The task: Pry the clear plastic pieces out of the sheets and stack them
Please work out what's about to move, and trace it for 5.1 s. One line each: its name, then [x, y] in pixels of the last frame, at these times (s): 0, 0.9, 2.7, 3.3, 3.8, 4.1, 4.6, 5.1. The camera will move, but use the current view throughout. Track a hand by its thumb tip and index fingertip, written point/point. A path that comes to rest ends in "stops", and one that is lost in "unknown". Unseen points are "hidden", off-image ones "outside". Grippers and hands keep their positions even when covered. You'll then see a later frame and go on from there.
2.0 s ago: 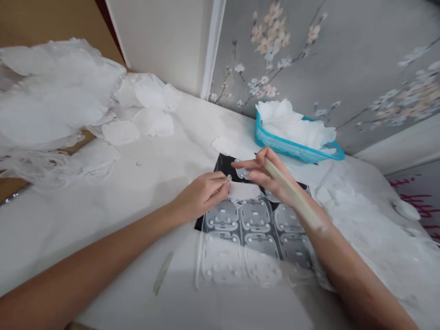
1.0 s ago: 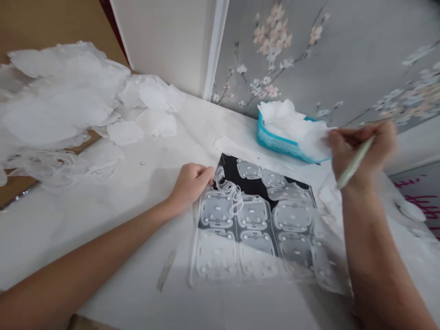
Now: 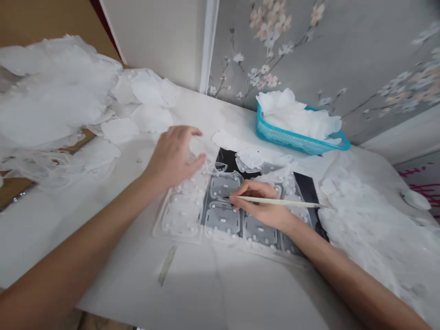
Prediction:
craft knife with pale handle: [275, 202] [282, 205] [284, 258] [296, 301] [396, 259] [369, 201] [306, 316] [389, 246]
clear plastic sheet of molded pieces: [230, 215] [230, 217] [233, 218] [238, 220] [250, 236] [251, 243] [244, 229] [255, 226]
clear plastic piece: [224, 188] [251, 149] stops
clear plastic piece: hidden hidden hidden hidden hidden [271, 182] [275, 172] [275, 172]
clear plastic piece: hidden hidden hidden hidden hidden [268, 204] [269, 189] [270, 198]
clear plastic piece: hidden hidden hidden hidden [293, 202] [301, 207] [297, 200] hidden
left hand: [205, 160]/[200, 140] [222, 217]/[222, 166] [204, 218]/[197, 164] [224, 182]/[222, 178] [256, 200]/[261, 190] [253, 212]/[256, 215] [267, 187]/[266, 167] [268, 190]/[267, 164]
right hand: [230, 200]/[237, 202] [242, 204]/[246, 213] [267, 207]/[254, 192] [271, 268]/[267, 274] [337, 209]/[324, 214] [309, 175]/[304, 184] [283, 287]/[270, 267] [357, 226]/[323, 225]

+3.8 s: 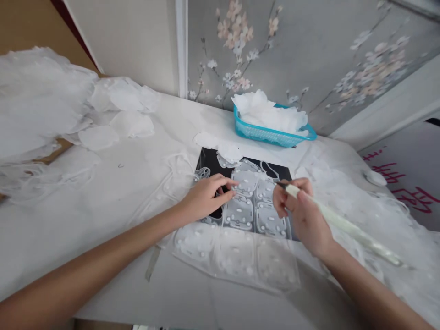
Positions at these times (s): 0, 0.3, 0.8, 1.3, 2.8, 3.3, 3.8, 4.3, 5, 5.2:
craft knife with pale handle: [340, 223] [321, 179] [282, 288] [336, 213] [272, 194] [297, 165] [268, 180] [364, 140] [310, 179] [268, 196]
clear plastic sheet of molded pieces: [230, 225] [233, 231] [226, 220] [236, 217] [240, 222] [240, 218] [235, 218] stops
clear plastic piece: hidden [247, 175] [252, 165] [253, 166] [253, 161] [250, 161] [260, 161] [377, 109] [232, 143] [232, 143]
clear plastic piece: hidden [246, 194] [247, 181] [250, 189] [249, 191] [249, 186] [244, 184] [245, 182] [246, 182] [240, 183]
clear plastic piece: [267, 190] [275, 194] [281, 185] hidden hidden [302, 194] [290, 194] [292, 186] stops
clear plastic piece: [270, 218] [272, 221] [273, 215] hidden hidden [278, 225] [272, 222] [274, 218] stops
left hand: [234, 192]/[240, 183] [233, 203]/[237, 206] [247, 180]/[245, 163] [248, 183]/[246, 159] [248, 184]/[243, 148] [244, 176]/[240, 174] [241, 173]/[244, 174] [243, 167]/[243, 171] [242, 164]/[244, 163] [237, 156]/[233, 160]
right hand: [297, 189]/[290, 195] [275, 164]/[273, 172] [262, 266]/[251, 251] [309, 199]/[289, 204] [256, 177]/[249, 168] [272, 164]/[258, 156] [264, 159]/[258, 161] [371, 118]/[312, 122] [284, 150]/[271, 155] [258, 186]/[262, 187]

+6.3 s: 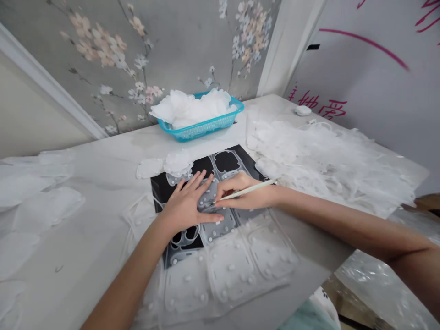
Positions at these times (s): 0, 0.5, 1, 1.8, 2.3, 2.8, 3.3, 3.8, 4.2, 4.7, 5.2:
craft knife with pale handle: [245, 191] [254, 193] [244, 197] [245, 203] [255, 218] [255, 194] [333, 65] [199, 175] [226, 140] [276, 169] [273, 176]
clear plastic piece: [210, 194] [210, 194] [210, 194] [210, 194] [210, 194] [206, 189] [273, 74] [174, 165] stops
left hand: [223, 219]/[211, 176] [223, 218]/[212, 175] [223, 219]/[212, 176] [223, 220]/[211, 176] [223, 220]/[208, 172] [221, 213]/[195, 164] [221, 210]/[202, 172] [216, 202]/[206, 200] [216, 200]/[216, 187] [235, 206]/[236, 194] [240, 215]/[243, 200]
right hand: [219, 207]/[221, 206] [226, 207]/[229, 210] [217, 209]/[219, 211] [217, 212]/[216, 216] [217, 211]/[218, 210] [216, 192]/[212, 189] [290, 64]/[285, 75] [182, 180]/[183, 178] [198, 152]/[191, 150] [249, 187]/[244, 184] [245, 189]/[239, 189]

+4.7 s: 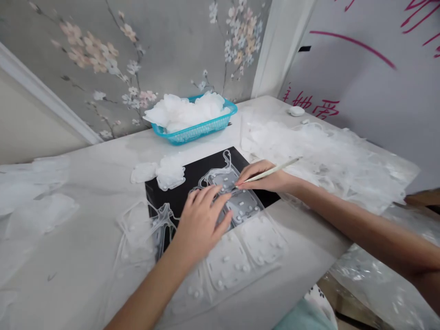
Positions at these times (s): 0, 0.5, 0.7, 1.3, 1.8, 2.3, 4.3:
craft knife with pale handle: [268, 171] [265, 179] [265, 177] [269, 183] [277, 177] [276, 173] [209, 167]
clear plastic piece: [223, 181] [225, 180] [225, 180] [225, 180] [225, 180] [225, 180] [172, 167]
left hand: [228, 210]/[230, 197] [233, 218]/[237, 203] [234, 218]/[237, 202] unknown
right hand: [241, 190]/[237, 187] [238, 192]/[233, 192] [239, 191]/[235, 190] [239, 194]/[234, 195] [248, 189]/[245, 193] [250, 188]/[248, 189] [189, 172]/[181, 173]

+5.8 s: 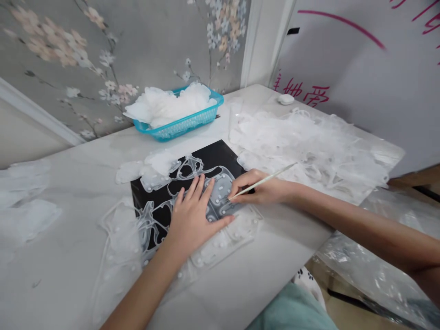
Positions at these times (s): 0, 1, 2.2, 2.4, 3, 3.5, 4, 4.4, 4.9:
craft knife with pale handle: [263, 181] [263, 186] [260, 193] [258, 169] [254, 206] [239, 203] [243, 219] [239, 200] [240, 207]
clear plastic piece: [221, 190] [221, 190] [221, 190] [213, 190] [215, 193] [211, 193] [212, 193] [208, 190] [213, 190]
right hand: [233, 203]/[234, 203] [236, 203]/[238, 206] [224, 191]/[218, 191] [225, 185]/[220, 187] [227, 198]/[213, 192] [218, 189]/[214, 189] [221, 200]/[209, 201] [217, 182]/[214, 184] [219, 200]/[212, 199]

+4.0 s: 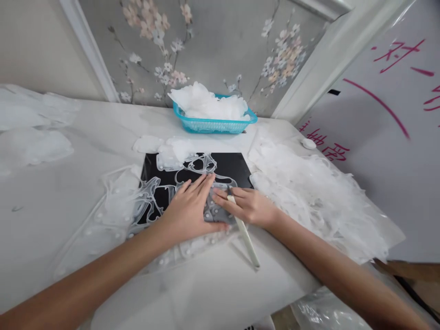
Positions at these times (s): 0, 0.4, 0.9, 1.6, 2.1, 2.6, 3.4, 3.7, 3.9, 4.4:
craft knife with pale handle: [243, 229] [244, 210] [242, 216] [252, 197] [301, 168] [351, 160] [238, 226] [241, 229] [276, 225] [282, 205]
clear plastic piece: [219, 193] [217, 188] [221, 191] [230, 178] [274, 154] [328, 132] [208, 189] [210, 186] [221, 188] [224, 195]
left hand: [227, 225]/[215, 175] [226, 221]/[214, 169] [221, 211]/[215, 183] [221, 217]/[217, 181] [223, 218]/[219, 185] [224, 214]/[219, 194] [206, 182]/[203, 199] [202, 178]/[209, 199] [206, 179]/[204, 176] [210, 187]/[207, 186]
right hand: [227, 202]/[215, 199] [230, 184]/[226, 186] [225, 202]/[217, 199] [237, 171]/[234, 174] [280, 147]/[279, 150] [300, 134]/[290, 133] [218, 207]/[210, 197] [225, 199]/[220, 196] [233, 186]/[231, 191] [237, 184]/[236, 189]

